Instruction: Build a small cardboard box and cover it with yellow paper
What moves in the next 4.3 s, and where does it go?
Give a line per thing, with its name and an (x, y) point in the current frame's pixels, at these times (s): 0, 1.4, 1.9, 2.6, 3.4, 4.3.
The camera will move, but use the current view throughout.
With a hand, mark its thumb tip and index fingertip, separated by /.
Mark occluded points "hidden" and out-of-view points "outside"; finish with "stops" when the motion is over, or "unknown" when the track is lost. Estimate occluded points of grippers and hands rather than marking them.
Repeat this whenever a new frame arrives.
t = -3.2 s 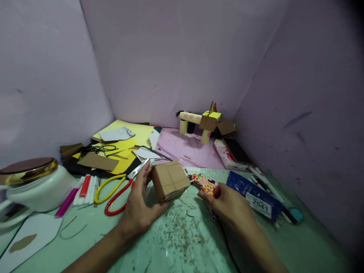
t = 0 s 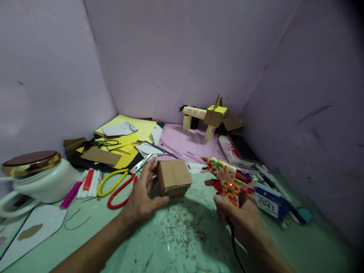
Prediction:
small brown cardboard box: (173, 178) (188, 193) (185, 189) (182, 186) (182, 190) (177, 187)
colorful patterned hot glue gun: (230, 179) (212, 181) (220, 175) (216, 175) (214, 183) (211, 176)
left hand: (167, 195)/(154, 158) (186, 201)/(176, 172) (186, 200)/(168, 167) (182, 197)/(167, 167) (181, 204)/(168, 171) (166, 205)/(172, 197)
right hand: (212, 192)/(206, 186) (193, 202)/(196, 181) (205, 188)/(206, 181) (202, 189)/(207, 192) (206, 192)/(206, 178) (185, 202)/(178, 200)

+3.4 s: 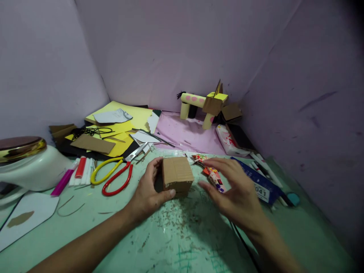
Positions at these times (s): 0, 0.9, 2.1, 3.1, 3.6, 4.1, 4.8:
colorful patterned hot glue gun: (210, 171) (206, 163) stops
left hand: (177, 190)/(164, 159) (162, 192)/(167, 184) (163, 191)/(171, 190) (173, 192)/(167, 157) (173, 193)/(167, 158) (172, 191)/(164, 156) (173, 186)/(164, 157)
right hand: (202, 179)/(203, 165) (180, 189)/(174, 187) (186, 192)/(174, 188) (188, 190)/(182, 189) (188, 189)/(181, 189) (190, 189)/(183, 178) (193, 190)/(190, 180)

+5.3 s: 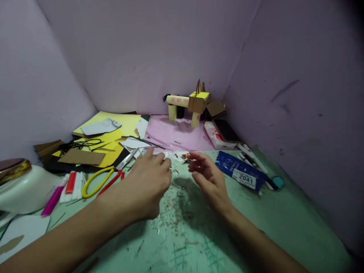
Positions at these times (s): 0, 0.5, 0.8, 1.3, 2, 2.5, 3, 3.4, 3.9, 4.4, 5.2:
small brown cardboard box: (163, 178) (161, 177) (160, 181) (163, 185) (157, 176) (167, 182) (164, 182) (173, 186) (167, 185) (168, 189) (166, 183)
left hand: (156, 194)/(169, 186) (147, 192)/(155, 154) (157, 194)/(164, 162) (160, 198)/(168, 166) (149, 184)/(151, 155) (164, 200)/(160, 160) (162, 200)/(157, 162) (160, 202)/(162, 162) (166, 206)/(157, 161) (166, 211)/(154, 159) (158, 189)/(161, 163)
right hand: (193, 173)/(188, 156) (169, 194)/(177, 156) (164, 198)/(162, 165) (170, 197)/(163, 169) (175, 201)/(180, 150) (169, 203)/(176, 157) (201, 235)/(181, 153) (180, 192)/(179, 155) (166, 215)/(182, 158) (173, 220)/(176, 160) (175, 194)/(174, 168)

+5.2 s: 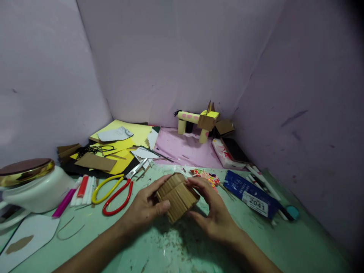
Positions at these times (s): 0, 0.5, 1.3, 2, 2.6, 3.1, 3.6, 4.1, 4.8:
small brown cardboard box: (177, 197) (187, 202) (184, 199) (171, 189) (174, 198) (176, 198) (175, 196) (180, 203) (176, 209)
left hand: (171, 203)/(173, 176) (172, 217)/(183, 193) (181, 208)/(169, 177) (171, 192)/(158, 168) (176, 205)/(168, 178) (175, 206)/(171, 183) (172, 205)/(170, 210) (172, 203)/(173, 212) (174, 202)/(171, 212)
right hand: (185, 211)/(187, 183) (186, 210)/(191, 176) (184, 208)/(191, 175) (192, 193)/(202, 167) (188, 196)/(183, 198) (189, 193)/(188, 199) (179, 204)/(180, 209) (192, 204)/(188, 198) (211, 197)/(220, 200)

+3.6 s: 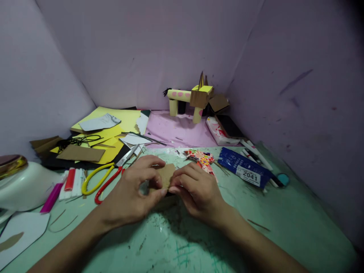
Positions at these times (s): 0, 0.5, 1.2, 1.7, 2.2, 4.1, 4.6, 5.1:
small brown cardboard box: (166, 179) (170, 185) (166, 191) (166, 190) (166, 190) (167, 190) stops
colorful patterned hot glue gun: (201, 158) (201, 158) (201, 160) (219, 145) (230, 195) (220, 208) (221, 202) (219, 209)
left hand: (163, 187)/(160, 193) (162, 186)/(164, 195) (164, 185)/(161, 195) (164, 185)/(161, 195) (165, 184)/(161, 196) (165, 187)/(160, 197) (166, 186)/(161, 196) (166, 190)/(165, 199)
right hand: (170, 186)/(172, 191) (182, 184)/(178, 179) (205, 175)/(214, 176) (216, 171)/(220, 165) (219, 216)/(219, 214) (213, 223)/(206, 187) (213, 221)/(205, 190) (213, 225)/(205, 190)

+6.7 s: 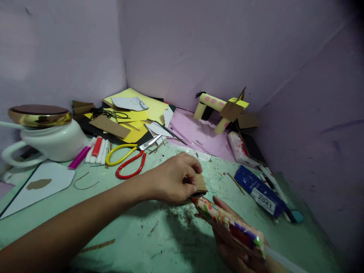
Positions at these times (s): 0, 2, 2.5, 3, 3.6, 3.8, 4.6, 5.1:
small brown cardboard box: (197, 186) (196, 186) (196, 187) (196, 186) (186, 183) (184, 180) (199, 177) (197, 179)
left hand: (191, 188)/(192, 196) (195, 190)/(192, 195) (194, 189)/(192, 194) (195, 190)/(192, 195) (183, 204)/(173, 153) (186, 196)/(170, 152) (200, 190)/(183, 153) (196, 186)/(186, 157)

